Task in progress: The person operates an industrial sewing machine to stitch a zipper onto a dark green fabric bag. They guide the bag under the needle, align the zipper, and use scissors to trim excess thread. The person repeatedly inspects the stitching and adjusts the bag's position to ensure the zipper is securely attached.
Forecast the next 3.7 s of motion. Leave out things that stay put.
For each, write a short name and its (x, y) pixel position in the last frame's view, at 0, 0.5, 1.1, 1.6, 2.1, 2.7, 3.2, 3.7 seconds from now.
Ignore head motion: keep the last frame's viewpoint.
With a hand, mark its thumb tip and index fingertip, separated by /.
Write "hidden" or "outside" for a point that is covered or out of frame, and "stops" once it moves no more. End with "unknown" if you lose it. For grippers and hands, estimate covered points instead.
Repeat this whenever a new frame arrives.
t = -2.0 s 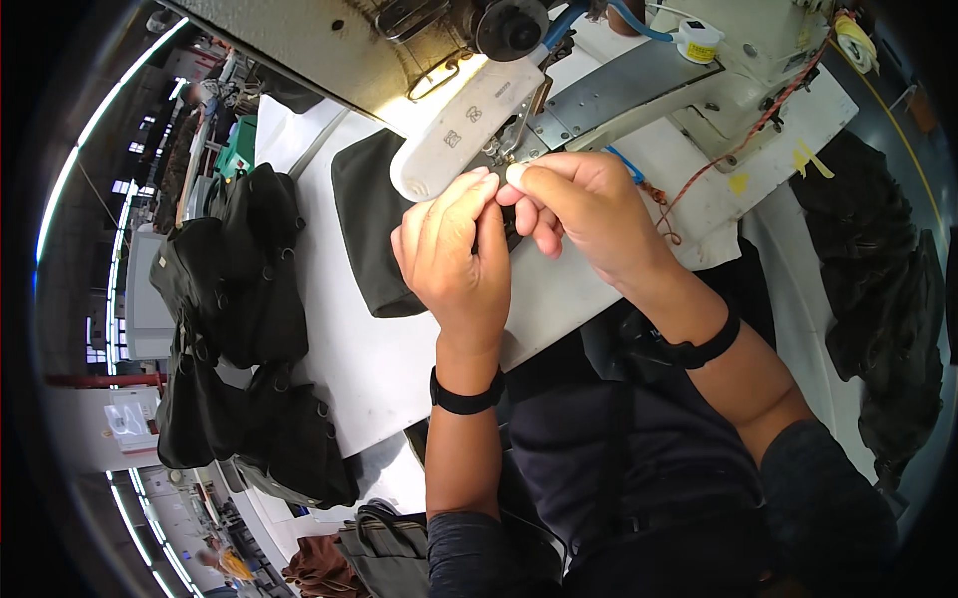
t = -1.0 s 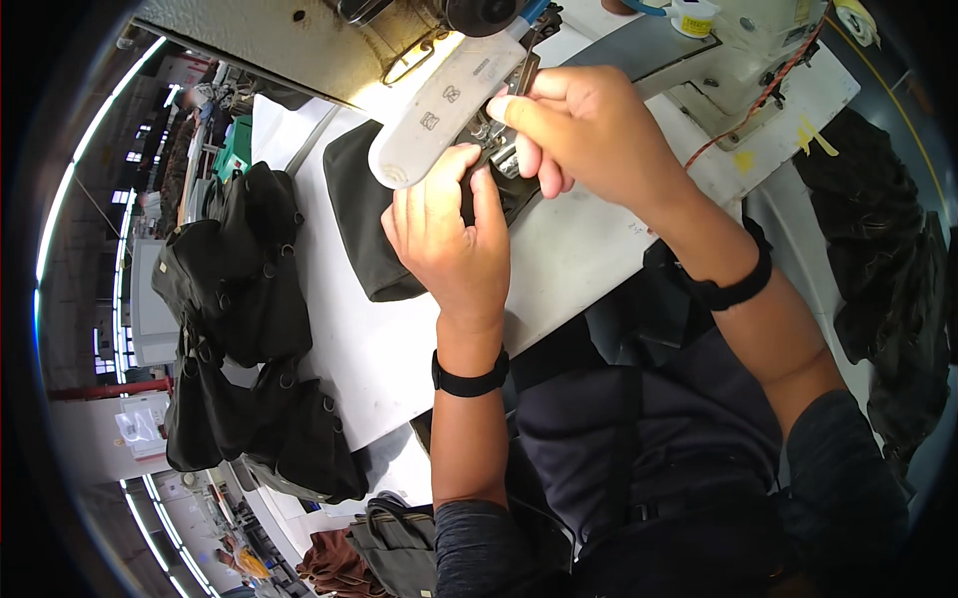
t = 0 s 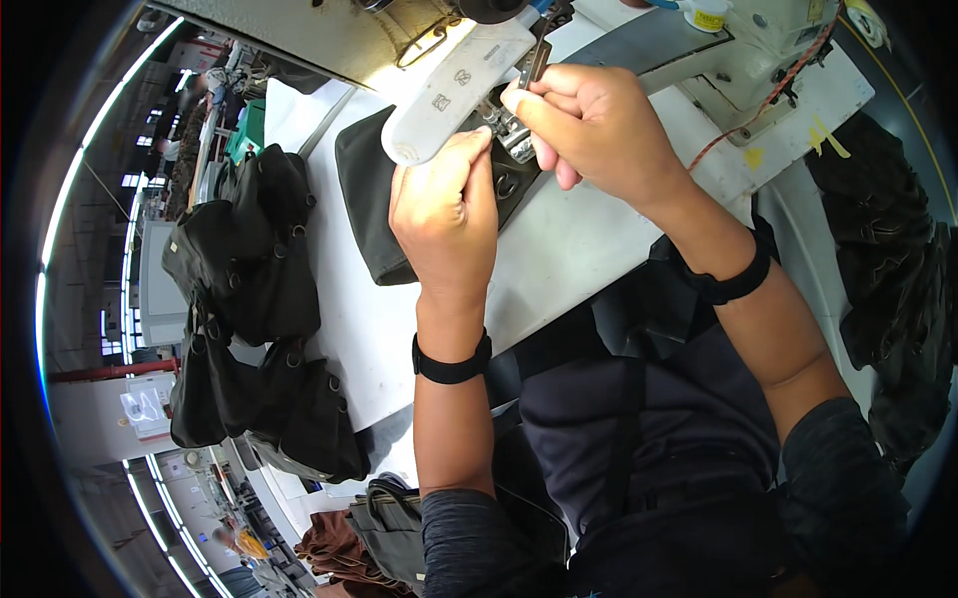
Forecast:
dark green fabric bag: (374, 194) (456, 167) (481, 283) (530, 290) (520, 290) (522, 288) (545, 271) (539, 273)
left hand: (480, 150)/(484, 136) (467, 200)/(442, 169) (467, 159)/(455, 148) (461, 140)/(457, 118) (476, 162)/(475, 151) (514, 163)/(505, 161) (506, 160)/(494, 152) (506, 163)/(496, 143)
right hand: (513, 100)/(527, 133) (512, 96)/(519, 125) (507, 104)/(505, 122) (578, 127)/(562, 130) (543, 167)/(514, 162) (547, 156)/(523, 161) (557, 110)/(566, 94) (550, 116)/(531, 96)

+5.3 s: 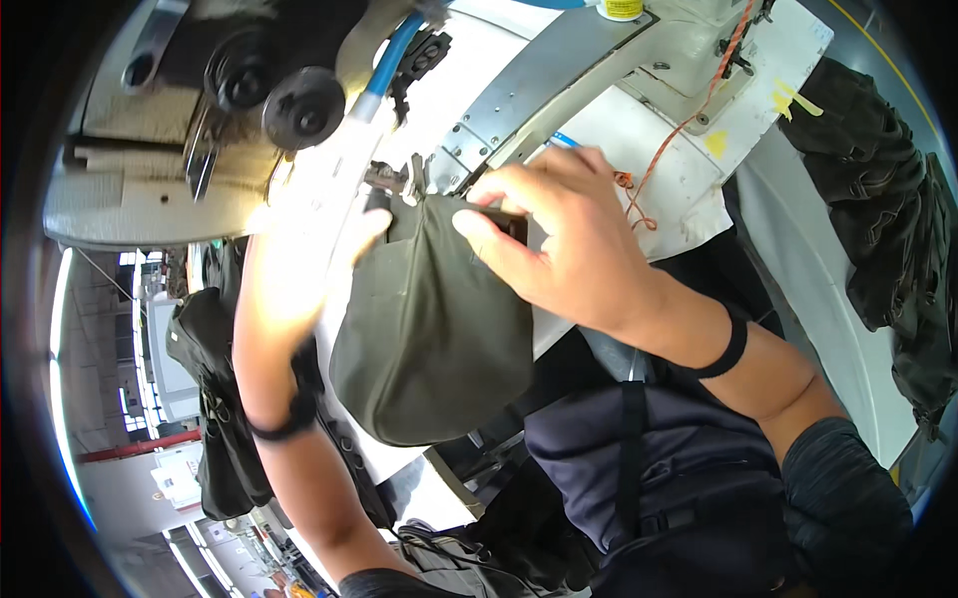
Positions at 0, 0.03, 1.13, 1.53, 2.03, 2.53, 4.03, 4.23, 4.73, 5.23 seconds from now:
dark green fabric bag: (431, 311) (430, 311) (360, 293) (370, 290) (361, 292) (365, 285) (447, 240) (454, 241) (435, 228) (392, 228)
left hand: (389, 270)/(360, 194) (394, 294)/(362, 206) (476, 274)/(447, 215) (483, 270)/(443, 215) (493, 254)/(421, 212) (457, 248)/(426, 231) (434, 228)/(420, 230) (437, 232)/(418, 228) (409, 210)/(409, 201) (457, 263)/(433, 226)
right hand: (466, 216)/(490, 207) (466, 225)/(490, 218) (440, 179)/(502, 234) (475, 201)/(506, 237) (472, 193)/(502, 228) (496, 227)/(494, 218) (475, 233)/(485, 244) (475, 236)/(484, 244) (459, 209)/(483, 229) (488, 234)/(481, 233)

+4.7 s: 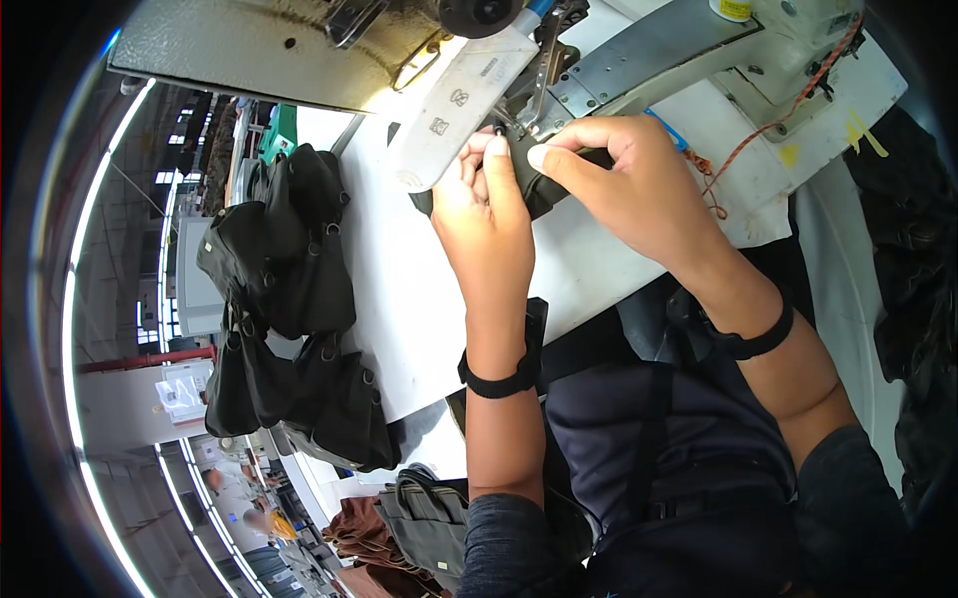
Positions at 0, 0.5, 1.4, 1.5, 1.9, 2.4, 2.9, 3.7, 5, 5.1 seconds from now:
dark green fabric bag: (521, 167) (479, 158) (485, 172) (488, 170) (475, 179) (459, 169) (481, 163) (467, 167) (461, 156) (459, 156)
left hand: (497, 145)/(496, 138) (538, 207)/(525, 163) (530, 210)/(531, 169) (530, 210)/(532, 168) (525, 201)/(527, 152) (526, 193)/(530, 149) stops
right hand: (552, 153)/(569, 179) (576, 184)/(565, 183) (571, 175)/(554, 180) (571, 171)/(555, 178) (561, 123)/(598, 166) (570, 104)/(611, 136) (576, 79)/(553, 97) (578, 131)/(559, 124) stops

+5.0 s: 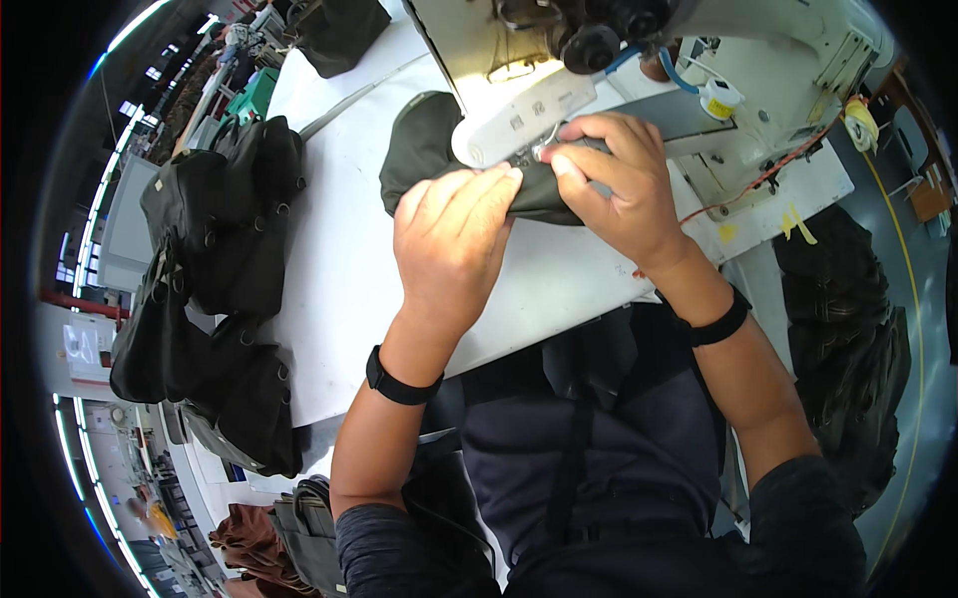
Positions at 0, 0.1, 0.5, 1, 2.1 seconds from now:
dark green fabric bag: (457, 167) (455, 166) (454, 168) (450, 170) (510, 175)

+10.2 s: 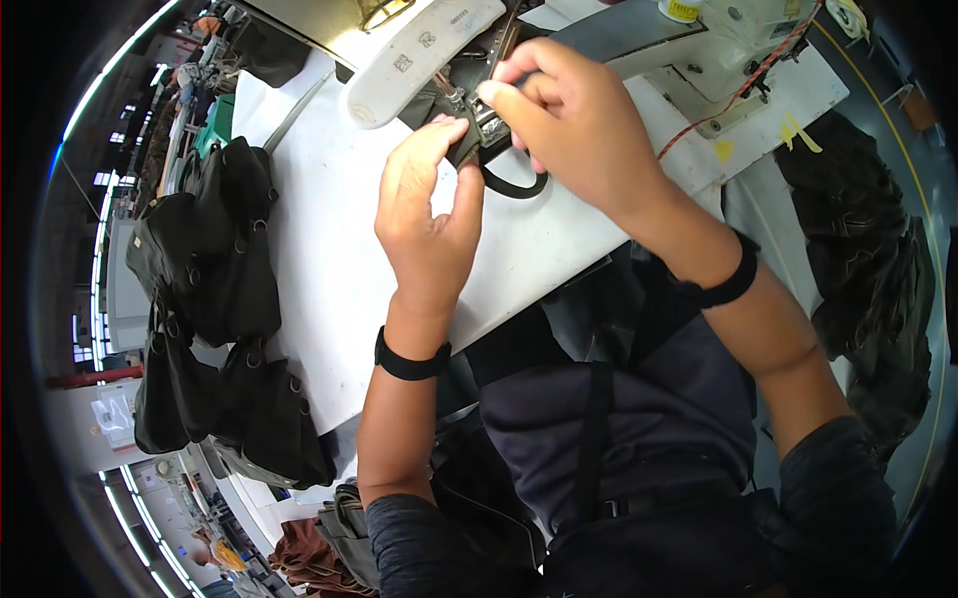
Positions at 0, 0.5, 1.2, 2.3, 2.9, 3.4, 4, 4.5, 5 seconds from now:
dark green fabric bag: (457, 108) (455, 95) (459, 97) (465, 96) (467, 93) (453, 88) (440, 93) (453, 97) (447, 108)
left hand: (467, 160)/(461, 124) (474, 170)/(463, 137) (484, 160)/(453, 127) (457, 150)/(459, 129) (453, 141)/(456, 124) (457, 137)/(454, 120) (449, 140)/(449, 116) (450, 151)/(457, 120) (445, 173)/(436, 85)
right hand: (492, 95)/(510, 110) (487, 141)/(472, 158) (492, 127)/(479, 155) (487, 142)/(478, 166) (625, 436)/(588, 453) (767, 545)/(776, 592) (486, 84)/(489, 97) (487, 80)/(501, 114) (480, 76)/(488, 105)

